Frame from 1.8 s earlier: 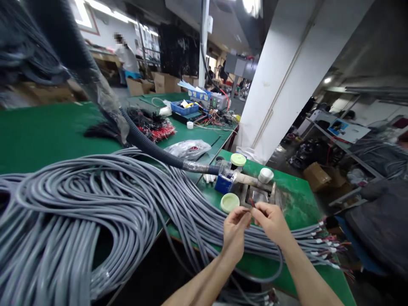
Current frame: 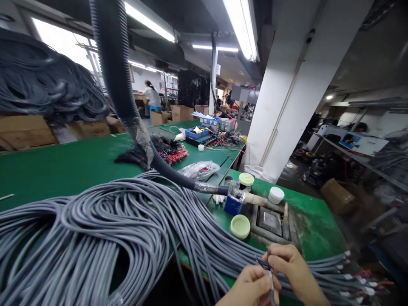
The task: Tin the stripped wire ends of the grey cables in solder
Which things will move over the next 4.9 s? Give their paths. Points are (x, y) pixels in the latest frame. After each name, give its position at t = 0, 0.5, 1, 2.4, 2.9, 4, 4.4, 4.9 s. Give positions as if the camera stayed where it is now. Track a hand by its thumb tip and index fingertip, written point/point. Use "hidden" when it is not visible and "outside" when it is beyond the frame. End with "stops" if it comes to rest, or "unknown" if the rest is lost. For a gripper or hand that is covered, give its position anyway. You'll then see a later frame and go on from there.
grey cable with stripped wire ends: (272, 291) (272, 305) (275, 296) (277, 234) (269, 233) (279, 236) (287, 235) outside
left hand: (269, 275)/(277, 290) (260, 264)/(259, 266) (249, 250)/(248, 255) (232, 261)/(234, 259) (229, 268)/(232, 264) (229, 270)/(232, 267) (230, 270)/(233, 265) (265, 268)/(270, 266)
right hand: (267, 258)/(263, 266) (263, 250)/(260, 251) (258, 273)/(250, 260) (253, 213)/(251, 212) (243, 209)/(243, 211) (274, 206)/(275, 207) (277, 210)/(276, 209) (281, 287)/(274, 281)

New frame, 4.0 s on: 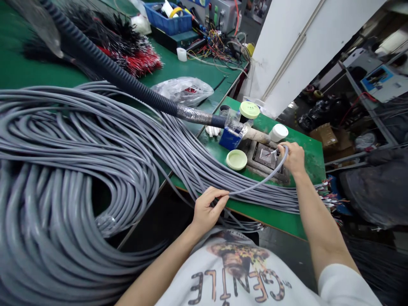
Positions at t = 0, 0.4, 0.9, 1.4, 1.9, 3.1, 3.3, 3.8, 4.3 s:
grey cable with stripped wire ends: (275, 172) (286, 173) (290, 237) (287, 245) (286, 245) hidden hidden hidden hidden
grey cable with stripped wire ends: hidden hidden hidden hidden hidden (298, 196) (322, 204) (272, 222) (275, 222)
left hand: (226, 198)/(229, 195) (227, 198)/(230, 195) (265, 202)/(269, 199) (265, 204)/(267, 204) (264, 203)/(266, 203) (283, 191)/(279, 189) (288, 201)/(287, 199) (273, 208)/(273, 207) (265, 199)/(262, 197)
right hand: (279, 146)/(278, 147) (282, 151)/(280, 149) (275, 213)/(272, 213) (273, 221)/(270, 220) (272, 221)/(270, 220) unknown

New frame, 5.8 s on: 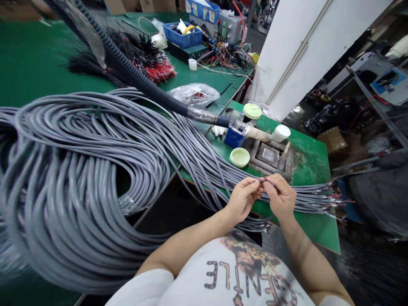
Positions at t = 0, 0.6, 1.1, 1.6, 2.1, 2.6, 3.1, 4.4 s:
grey cable with stripped wire ends: (271, 189) (273, 197) (272, 194) (286, 187) (282, 189) (285, 190) (273, 194) (283, 189)
left hand: (259, 182)/(259, 185) (255, 183)/(257, 180) (245, 193)/(250, 190) stops
right hand: (265, 184)/(263, 181) (252, 157)/(251, 159) (243, 153)/(243, 155) (275, 151)/(275, 155) (276, 154)/(276, 156) (272, 153)/(272, 157) (244, 152)/(244, 155) (275, 154)/(275, 156)

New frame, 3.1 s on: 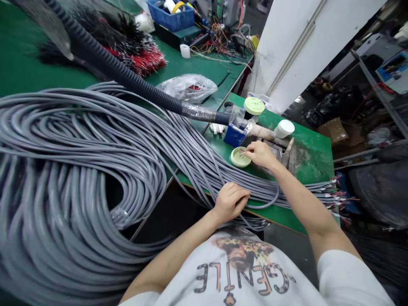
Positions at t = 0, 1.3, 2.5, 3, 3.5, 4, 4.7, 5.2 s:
grey cable with stripped wire ends: (277, 196) (286, 188) (286, 218) (280, 224) (277, 241) (269, 224) (266, 218) (265, 218)
left hand: (247, 197)/(251, 195) (246, 198)/(251, 195) (271, 192)/(269, 188) (276, 202)/(281, 203) (277, 225)/(279, 230) (267, 206)/(268, 210) (264, 204)/(263, 208) (264, 204)/(262, 208)
right hand: (246, 152)/(246, 155) (278, 152)/(278, 154) (278, 192)/(274, 173) (283, 192)/(277, 185) (286, 185)/(290, 197) (265, 195)/(264, 197) (265, 191)/(265, 194) (261, 189)/(261, 193)

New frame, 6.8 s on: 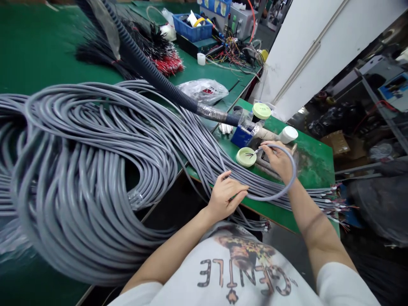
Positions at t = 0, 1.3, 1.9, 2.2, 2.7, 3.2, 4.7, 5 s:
grey cable with stripped wire ends: (294, 173) (303, 171) (299, 171) (313, 201) (281, 206) (280, 227) hidden hidden
grey cable with stripped wire ends: hidden hidden hidden hidden hidden hidden (314, 213) (334, 225)
left hand: (245, 193)/(250, 191) (254, 190)/(258, 186) (255, 189)/(260, 186) (265, 194)/(271, 189) (276, 195)/(281, 199) (275, 195)/(278, 209) (296, 213)/(298, 213) (294, 225)/(295, 218)
right hand: (264, 146)/(261, 146) (292, 146)/(290, 147) (288, 147)/(286, 148) (294, 176)/(295, 167) (276, 218)/(272, 215) (273, 224)/(271, 220) (339, 219)/(329, 208) (330, 231)/(318, 222)

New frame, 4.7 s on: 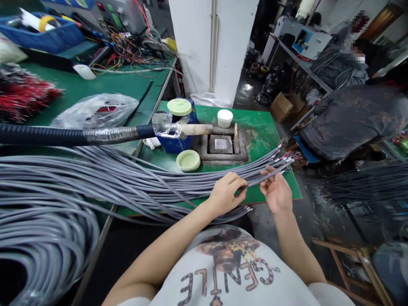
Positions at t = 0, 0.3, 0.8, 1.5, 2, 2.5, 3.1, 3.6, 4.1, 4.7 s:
grey cable with stripped wire ends: (260, 179) (276, 181) (239, 197) (223, 196) (225, 210) (240, 190) (239, 177) (254, 169) (253, 168) (240, 176)
left hand: (245, 189)/(248, 187) (246, 200)/(247, 193) (234, 185)/(232, 188) (211, 180)/(210, 179) (203, 185)/(203, 188) (201, 196)/(201, 190) (200, 203)/(204, 197) stops
right hand: (279, 173)/(271, 168) (274, 187)/(267, 185) (242, 205)/(238, 210) (218, 194)/(217, 202) (207, 183)/(211, 188) (191, 157)/(202, 160) (190, 155)/(193, 157) (226, 139)/(233, 143) (228, 140)/(233, 143) (194, 151)/(199, 154)

